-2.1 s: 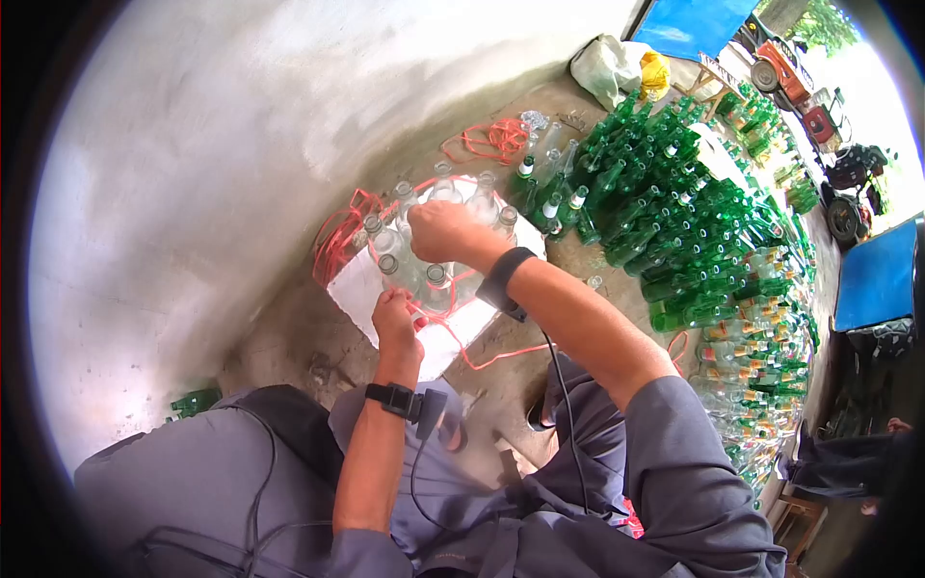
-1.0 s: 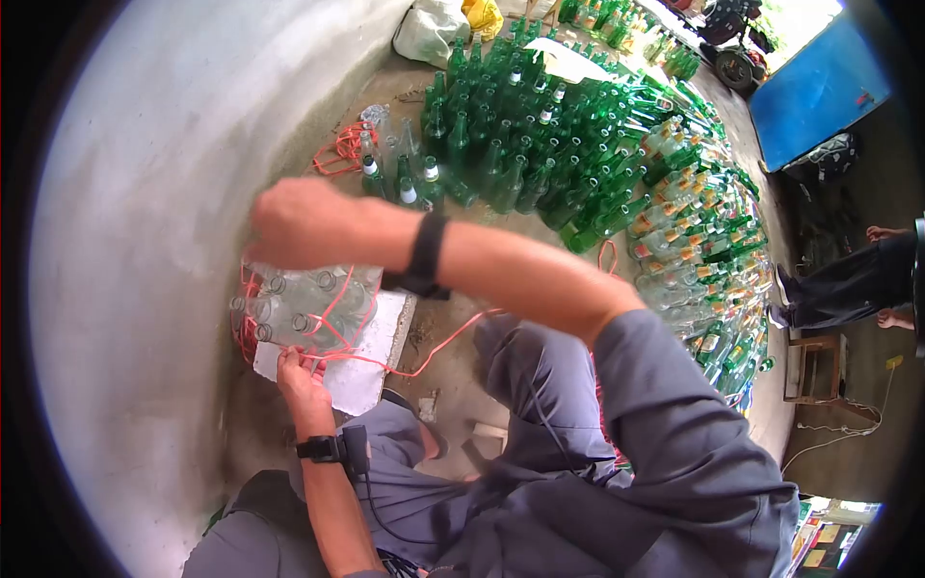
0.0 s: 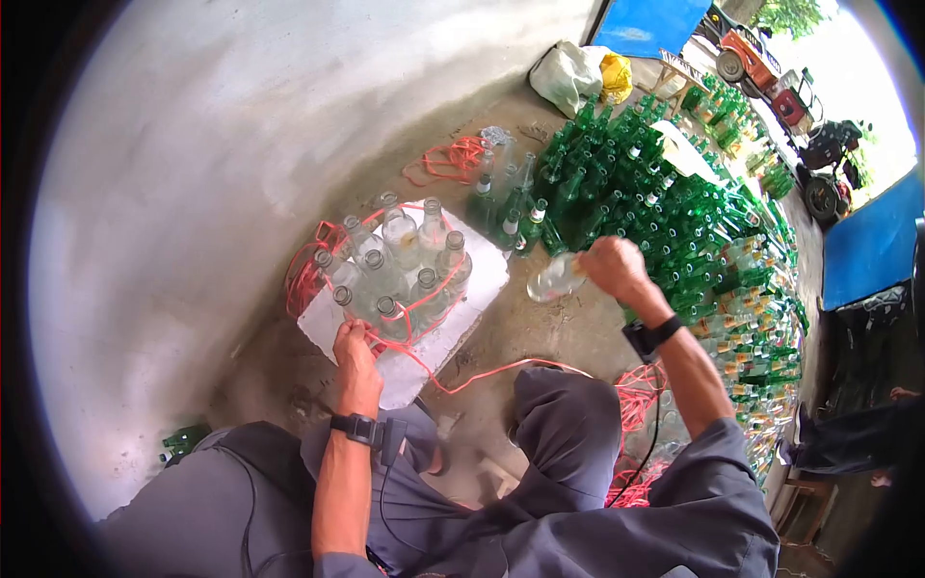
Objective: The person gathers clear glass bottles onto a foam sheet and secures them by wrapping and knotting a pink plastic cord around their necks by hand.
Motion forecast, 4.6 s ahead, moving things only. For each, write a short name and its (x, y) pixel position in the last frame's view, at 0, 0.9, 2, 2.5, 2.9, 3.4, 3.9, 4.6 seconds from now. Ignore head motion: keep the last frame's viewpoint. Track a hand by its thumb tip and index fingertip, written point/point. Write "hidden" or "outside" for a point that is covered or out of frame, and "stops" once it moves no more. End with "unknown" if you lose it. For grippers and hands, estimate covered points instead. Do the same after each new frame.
clear glass bottle with yellow neck label: (559, 276) (401, 241) (409, 268) (405, 267) (412, 249) stops
pink plastic cord: (390, 344) (394, 345) (390, 345) (388, 346) (379, 338) (385, 342) (387, 339) (400, 322)
left hand: (358, 319)/(363, 321) (360, 319)/(366, 321) (359, 322)/(364, 323) (359, 323)/(366, 323) (358, 320)/(368, 322) (356, 317)/(368, 320) (361, 317)/(373, 320) (413, 325)/(380, 306)
right hand: (582, 258)/(596, 262) (416, 224)/(440, 216) (407, 243)/(411, 242) (393, 248)/(408, 229) (385, 343)/(392, 335) (393, 357)/(395, 340) (400, 343)/(405, 352) (413, 328)/(421, 333)

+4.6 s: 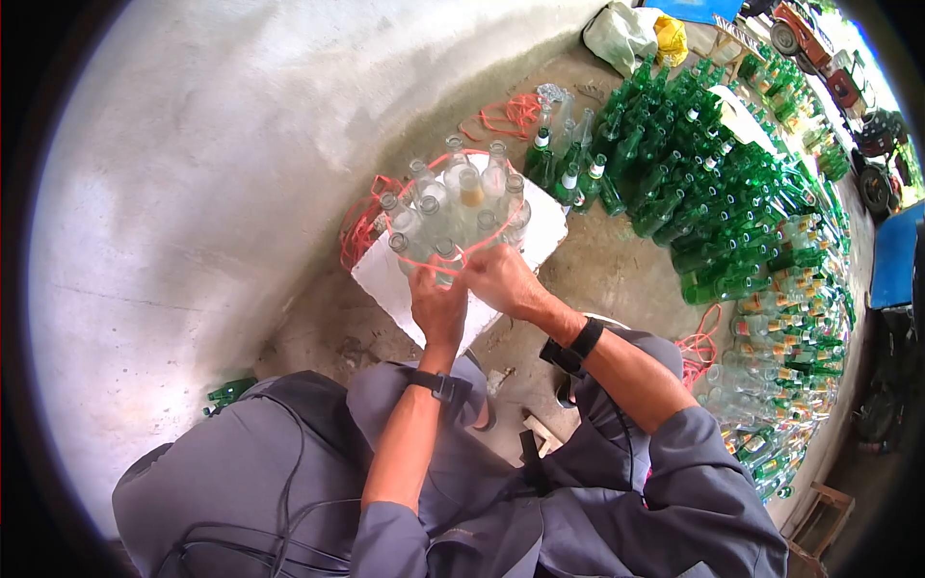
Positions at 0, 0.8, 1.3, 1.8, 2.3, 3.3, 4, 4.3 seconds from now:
pink plastic cord: (455, 269) (460, 260) (466, 253) stops
right hand: (469, 273)/(477, 280) (486, 260)/(495, 268) (494, 244)/(504, 250) (497, 243)/(510, 248) (495, 239)/(509, 246) (505, 252)/(518, 258) (502, 243)/(516, 248) (500, 236)/(517, 242)

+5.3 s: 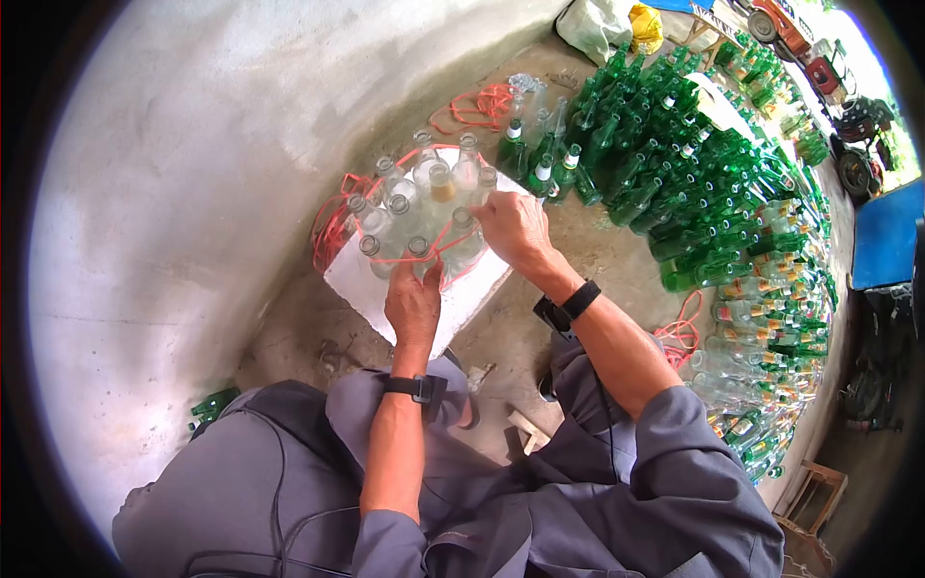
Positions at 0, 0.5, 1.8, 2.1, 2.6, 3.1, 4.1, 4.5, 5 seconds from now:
pink plastic cord: (441, 249) (443, 243) (476, 217) (475, 215) (469, 211) (452, 208) (453, 212) (479, 215) (491, 214)
left hand: (442, 263)/(420, 252) (434, 275)/(417, 267) (476, 203)/(475, 213) (473, 200)/(467, 205) (471, 199)/(454, 204) (414, 202)/(407, 199) (387, 197)/(392, 199) (473, 212)/(469, 195) (464, 221)/(462, 213)
right hand: (473, 210)/(489, 220) (483, 219)/(483, 224) (474, 217)/(496, 232) (475, 218)/(493, 235) (469, 213)/(491, 234) (473, 218)/(489, 233) (492, 221)/(498, 228) (501, 221)/(514, 231) (520, 220)/(534, 222)

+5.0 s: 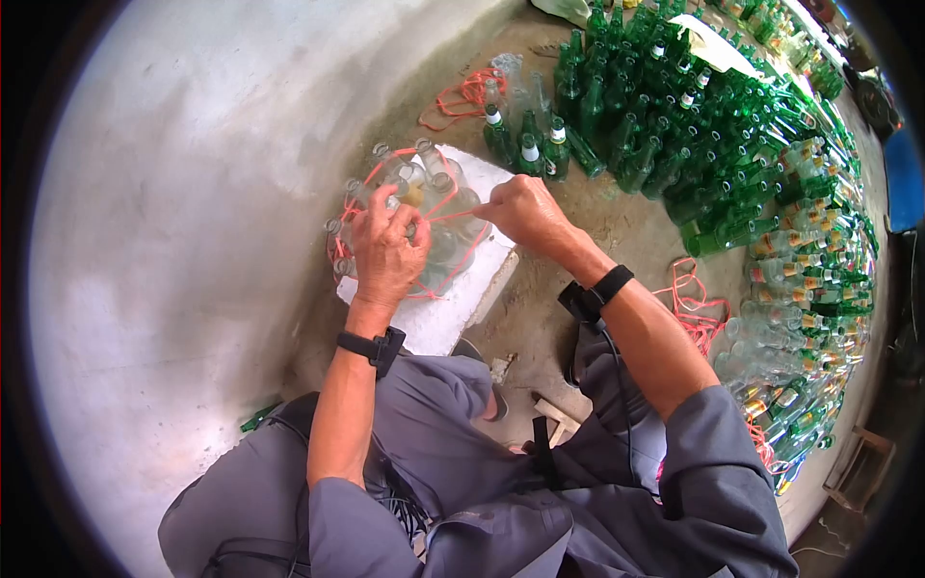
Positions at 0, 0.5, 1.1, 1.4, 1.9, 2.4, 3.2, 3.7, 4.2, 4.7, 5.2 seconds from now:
pink plastic cord: (448, 217) (445, 222) (445, 222) (442, 222) (411, 215) (419, 210) (443, 201) (443, 208) (446, 189) stops
left hand: (421, 230)/(416, 223) (417, 230)/(410, 222) (417, 230)/(399, 207) (416, 228)/(391, 196) (416, 231)/(388, 192) (414, 229)/(384, 185) (411, 227)/(394, 187) (401, 229)/(385, 189) (444, 199)/(438, 183) (433, 206)/(430, 197) (431, 194)/(428, 192)
right hand: (478, 218)/(497, 216) (485, 219)/(505, 223) (489, 220)/(516, 225) (487, 220)/(514, 224) (441, 179)/(448, 175) (430, 148)/(447, 150) (450, 178)/(455, 192) (449, 188)/(452, 198) (447, 186)/(462, 201) (445, 197)/(454, 215) (449, 195)/(454, 202)

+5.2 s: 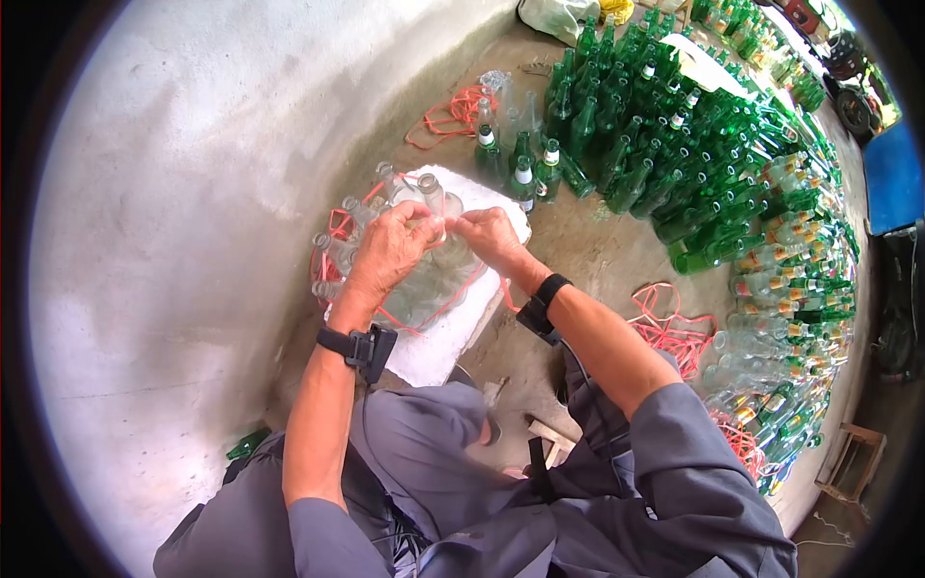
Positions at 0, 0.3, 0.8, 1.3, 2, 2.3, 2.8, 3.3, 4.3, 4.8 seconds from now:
pink plastic cord: (445, 221) (448, 222) (447, 220) (448, 219) (431, 220) (425, 219) (423, 220) (433, 221) (460, 224) (466, 234)
left hand: (436, 222)/(430, 219) (432, 220)/(434, 220) (441, 216)/(437, 221) (439, 219)/(439, 211) (406, 214)/(397, 209) (383, 229)/(376, 226) (369, 206)/(368, 202) (378, 209)/(382, 209) (449, 236)/(425, 215) (439, 237)/(420, 216)
right hand: (450, 221)/(453, 228) (454, 221)/(467, 235) (442, 219)/(475, 232) (433, 218)/(468, 228) (438, 224)/(454, 228) (439, 220)/(453, 224) (436, 222)/(451, 226) (469, 217)/(479, 223) (488, 226)/(500, 230) (486, 243)/(504, 249)

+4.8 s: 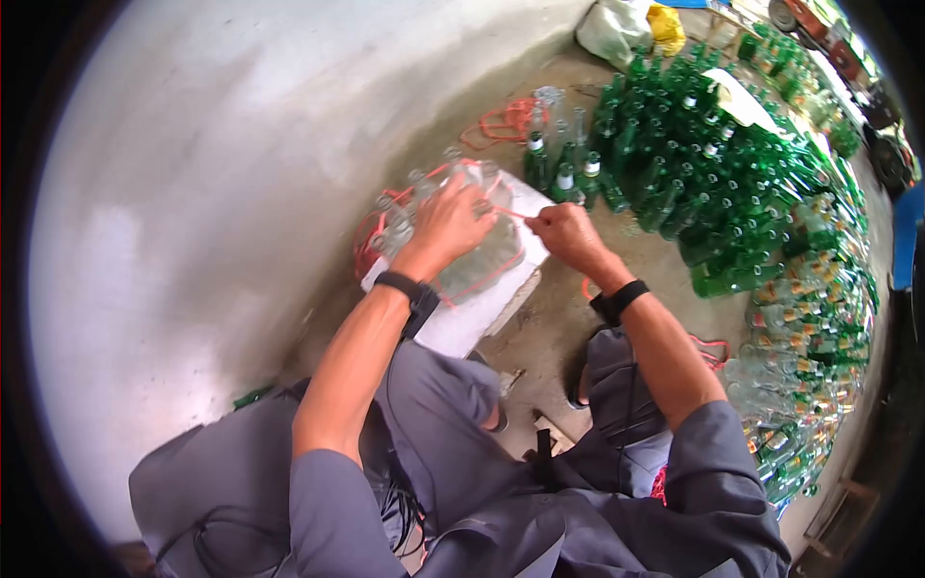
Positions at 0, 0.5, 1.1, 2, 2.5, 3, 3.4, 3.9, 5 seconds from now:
bundle of clear glass bottles: (448, 231) (448, 231) (448, 231) (444, 229) (442, 229) (444, 224) (447, 212) stops
pink plastic cord: (509, 214) (499, 211) (494, 216) (472, 219) (468, 221) (466, 219) (467, 213) (476, 212) (496, 197)
left hand: (486, 210)/(472, 191) (525, 243)/(523, 209) (527, 246)/(529, 242) (439, 287)/(387, 264) (434, 265)/(383, 243) (419, 255)/(378, 222) (414, 239)/(388, 192) (405, 237)/(385, 219) (495, 206)/(488, 202)
right hand: (525, 223)/(539, 232) (530, 224)/(536, 235) (504, 219)/(512, 230) (506, 217)/(512, 222) (504, 228)/(507, 235) (499, 231)/(501, 240) (496, 230)/(498, 239) (505, 224)/(507, 233) (515, 190)/(525, 198)

